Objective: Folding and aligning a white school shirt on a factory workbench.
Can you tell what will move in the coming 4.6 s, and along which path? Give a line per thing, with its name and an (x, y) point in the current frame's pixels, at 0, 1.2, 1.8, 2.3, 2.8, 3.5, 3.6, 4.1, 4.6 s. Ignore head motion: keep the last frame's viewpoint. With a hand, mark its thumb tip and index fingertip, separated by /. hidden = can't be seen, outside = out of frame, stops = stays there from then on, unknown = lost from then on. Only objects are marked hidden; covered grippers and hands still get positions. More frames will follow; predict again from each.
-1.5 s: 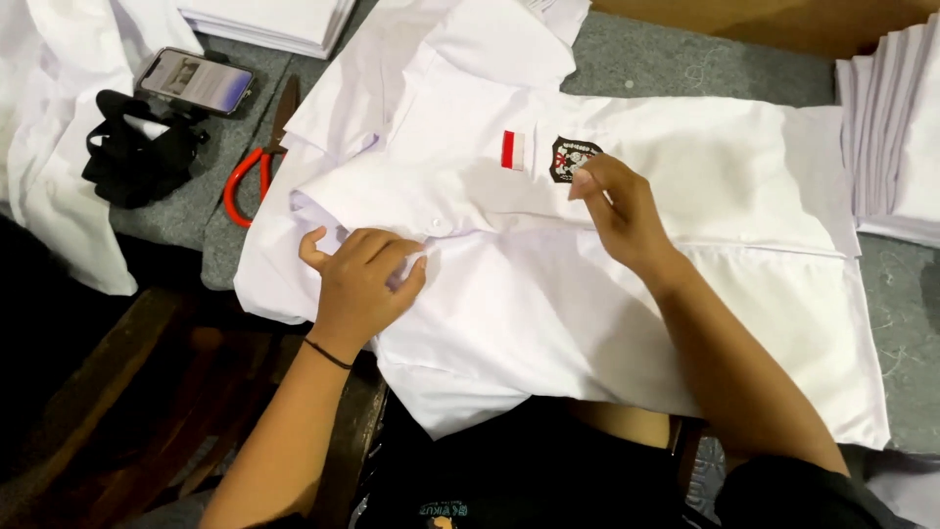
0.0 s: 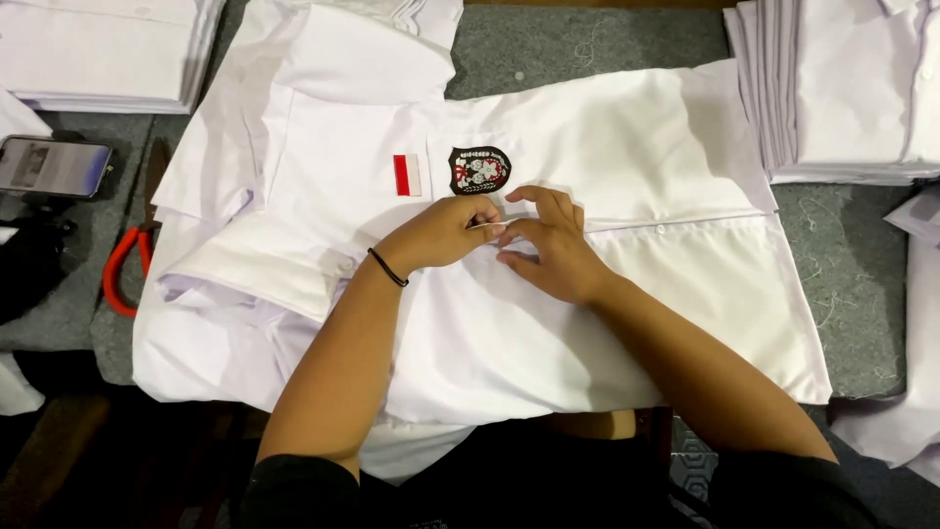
left hand: (495, 231)/(495, 232) (503, 232)/(508, 238) (500, 236)/(504, 237) (499, 233)/(503, 236) (494, 231)/(498, 235) (495, 231)/(499, 235) (494, 231)/(498, 234) (506, 255)/(502, 236) (502, 255)/(502, 248)

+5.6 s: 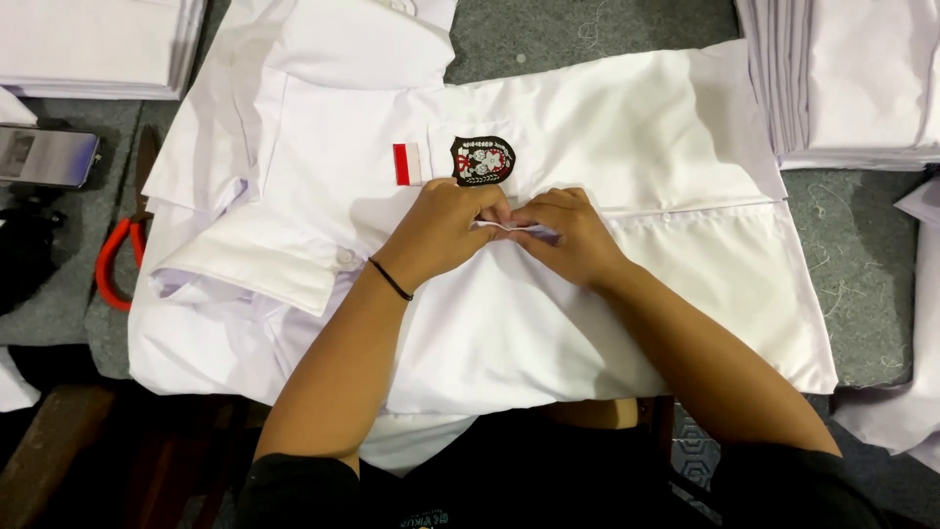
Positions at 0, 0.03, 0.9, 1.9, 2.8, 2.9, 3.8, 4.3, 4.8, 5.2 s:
left hand: (502, 235)/(506, 225) (501, 235)/(505, 224) (486, 233)/(491, 232) (490, 244)/(495, 244) (498, 243)/(497, 227) (498, 239)/(494, 227) (487, 231)/(493, 237) (492, 226)/(497, 225) (491, 239)/(496, 234) (495, 240)/(497, 241)

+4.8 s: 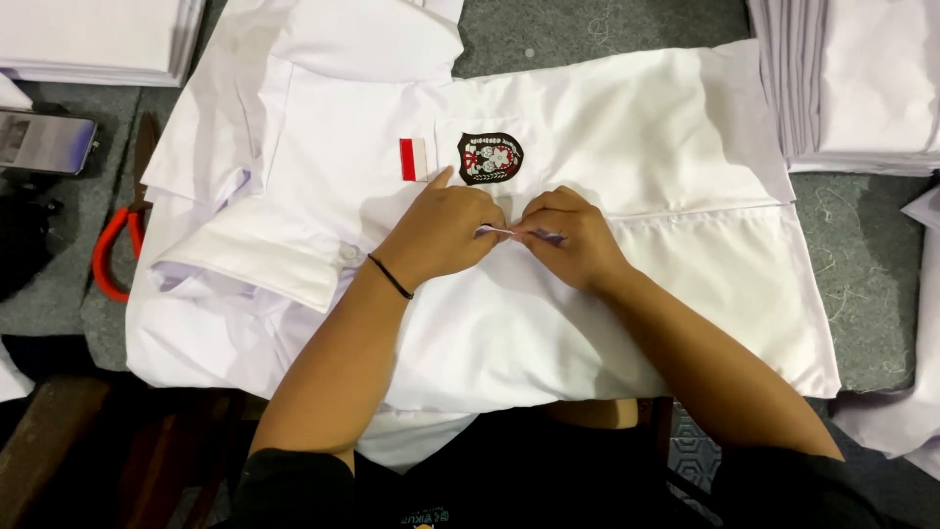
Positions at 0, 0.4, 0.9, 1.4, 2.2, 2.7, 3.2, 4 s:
left hand: (498, 237)/(503, 232) (502, 238)/(504, 238) (504, 234)/(506, 236) (503, 225)/(500, 228) (478, 260)/(479, 252) (460, 260)/(458, 259) (592, 237)/(595, 218) (593, 209)/(589, 200)
right hand: (519, 235)/(520, 235) (520, 229)/(520, 229) (519, 226)/(521, 230) (523, 226)/(523, 230) (561, 238)/(562, 233) (644, 232)/(644, 228) (671, 204)/(679, 202) (596, 227)/(602, 218)

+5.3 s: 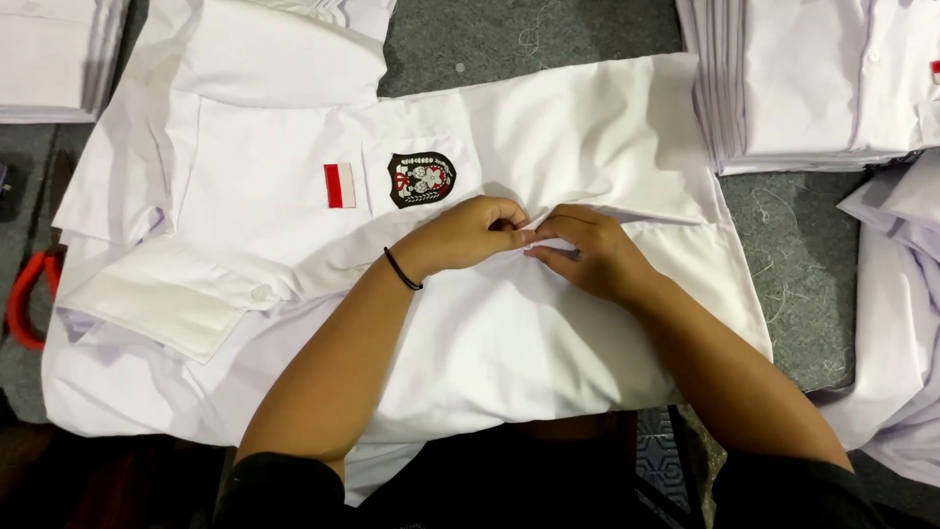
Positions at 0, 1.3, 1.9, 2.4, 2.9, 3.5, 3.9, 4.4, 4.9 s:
left hand: (524, 236)/(523, 240) (524, 247)/(521, 236) (518, 244)/(518, 237) (519, 243)/(517, 234) (522, 245)/(519, 232) (513, 234)/(520, 238) (510, 231)/(519, 232) (504, 228)/(520, 227) (518, 264)/(517, 255)
right hand: (534, 249)/(535, 242) (529, 244)/(540, 228) (536, 242)/(537, 234) (535, 237)/(540, 237) (534, 234)/(539, 237) (536, 235)/(536, 237) (534, 238)/(535, 232) (532, 239)/(532, 231) (576, 230)/(566, 224)

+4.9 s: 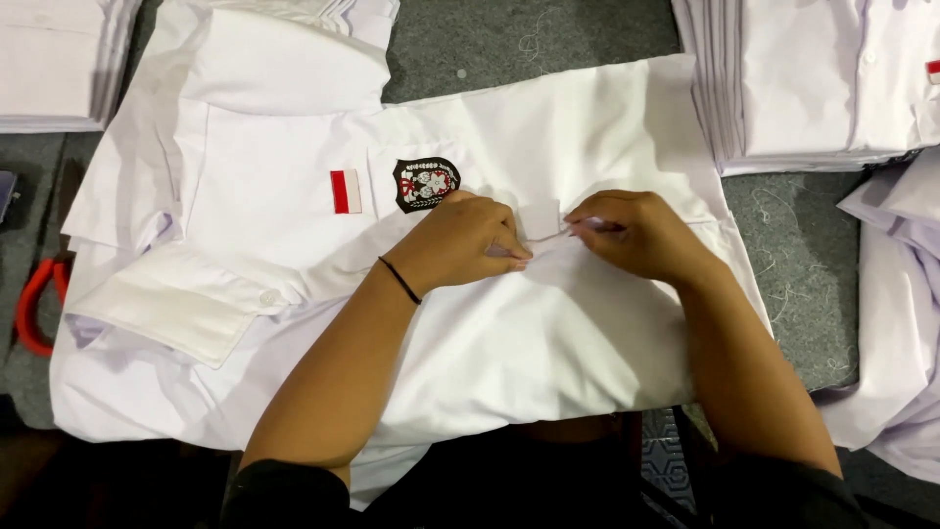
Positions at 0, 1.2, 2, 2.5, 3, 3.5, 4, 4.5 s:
right hand: (579, 233)/(569, 226) (536, 256)/(537, 248) (539, 258)/(539, 253) (543, 260)/(544, 257) (549, 261)/(549, 261) (549, 264)/(551, 260) (549, 262)/(548, 258) (614, 252)/(606, 229)

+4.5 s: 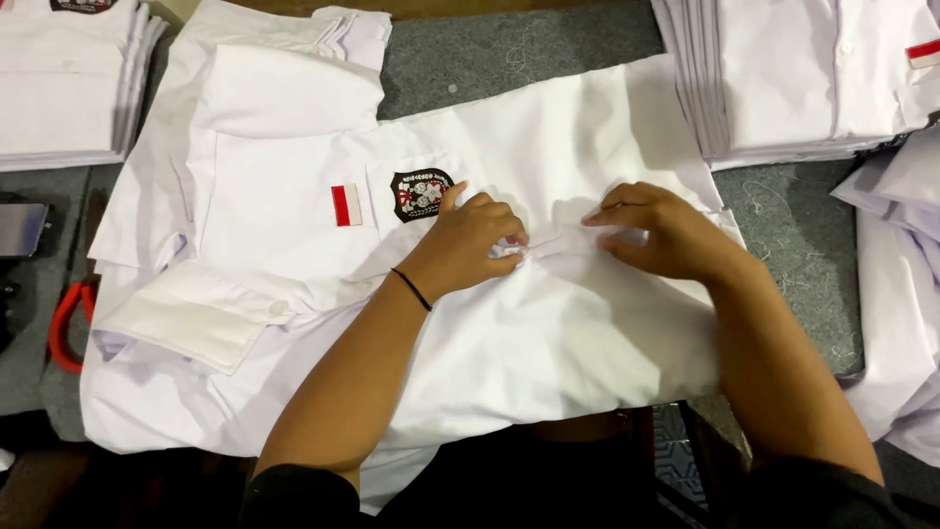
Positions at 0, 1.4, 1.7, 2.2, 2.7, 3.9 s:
left hand: (515, 257)/(517, 246) (605, 222)/(605, 223) (609, 218)/(610, 220) (606, 222)/(608, 221) (610, 223)/(609, 220) (607, 232)/(609, 228)
right hand: (600, 247)/(591, 226) (622, 239)/(622, 228) (621, 236)/(622, 224) (617, 233)/(624, 226) (619, 232)/(626, 225) (620, 238)/(624, 215)

